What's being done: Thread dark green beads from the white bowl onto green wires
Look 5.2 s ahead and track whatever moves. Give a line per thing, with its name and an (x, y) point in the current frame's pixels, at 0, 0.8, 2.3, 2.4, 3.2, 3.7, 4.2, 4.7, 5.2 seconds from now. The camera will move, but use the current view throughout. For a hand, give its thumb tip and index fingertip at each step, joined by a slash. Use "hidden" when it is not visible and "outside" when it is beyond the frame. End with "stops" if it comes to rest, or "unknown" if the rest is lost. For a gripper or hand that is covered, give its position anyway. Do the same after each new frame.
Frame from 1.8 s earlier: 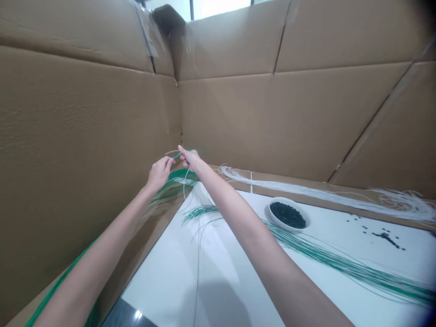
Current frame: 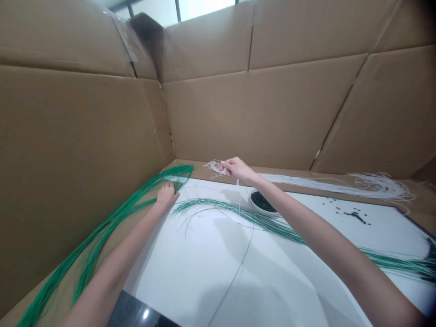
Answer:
bunch of green wires: (112, 225) (115, 225) hidden hidden (104, 217) (111, 214) (117, 222) (121, 217) (121, 217)
thin green wire paired with white string: (253, 229) (226, 228) hidden hidden (179, 219) (179, 210) (182, 209) (174, 211) (242, 169)
single white string: hidden hidden hidden hidden hidden hidden hidden (193, 177) (226, 172)
left hand: (178, 191)/(172, 186) (180, 188)/(174, 187) (157, 174)/(165, 173) (157, 174)/(165, 173) (162, 174)/(164, 180) (158, 171)/(158, 173) (165, 181)/(159, 176) (185, 158)/(193, 160) (210, 178)/(208, 184)
right hand: (221, 162)/(221, 172) (195, 173)/(195, 178) unknown

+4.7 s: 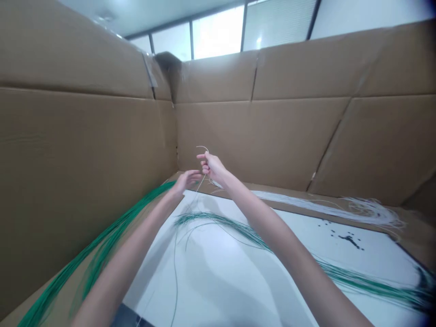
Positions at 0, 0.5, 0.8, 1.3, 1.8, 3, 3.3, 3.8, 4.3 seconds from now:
thin green wire paired with white string: (179, 223) (244, 188) (339, 170) (267, 229) (249, 247) (245, 247) (241, 243) (231, 238) (220, 237)
single white string: (198, 191) (232, 190) (224, 179) (174, 202) stops
left hand: (193, 173)/(199, 175) (215, 193)/(213, 199) unknown
right hand: (207, 152)/(199, 157) (294, 155)/(285, 158) (325, 168)/(314, 171) (272, 191)/(261, 197) (265, 208)/(254, 215) (278, 210)/(274, 212) (277, 211)/(274, 213) (270, 213)/(266, 214) (264, 219)/(262, 221)

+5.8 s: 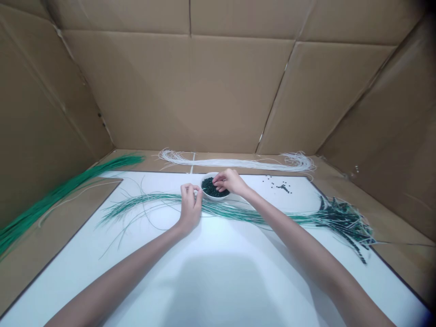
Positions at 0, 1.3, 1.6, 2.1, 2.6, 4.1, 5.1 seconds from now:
thin green wire paired with white string: (158, 228) (165, 234) stops
left hand: (199, 190)/(202, 191) (215, 209)/(216, 212) (216, 211)/(217, 214) (216, 211)/(217, 214) (216, 212)/(217, 214) (217, 212)/(220, 209) (219, 216)/(221, 217)
right hand: (215, 185)/(212, 184) (227, 210)/(226, 205) (226, 209)/(227, 205) (226, 209)/(227, 205) (225, 209)/(226, 206) (225, 209)/(224, 206) (224, 214)/(223, 209)

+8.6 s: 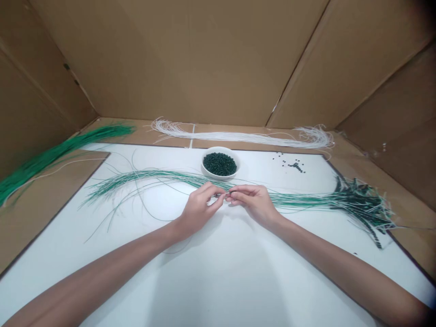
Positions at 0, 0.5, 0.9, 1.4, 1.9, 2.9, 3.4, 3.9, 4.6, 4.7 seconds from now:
right hand: (232, 194)/(229, 191) (220, 162)/(217, 160) (221, 160)/(216, 159) (236, 192)/(229, 190) (234, 197)/(230, 193) (231, 200)/(227, 195) (232, 198)/(227, 193) (232, 199)/(229, 196) stops

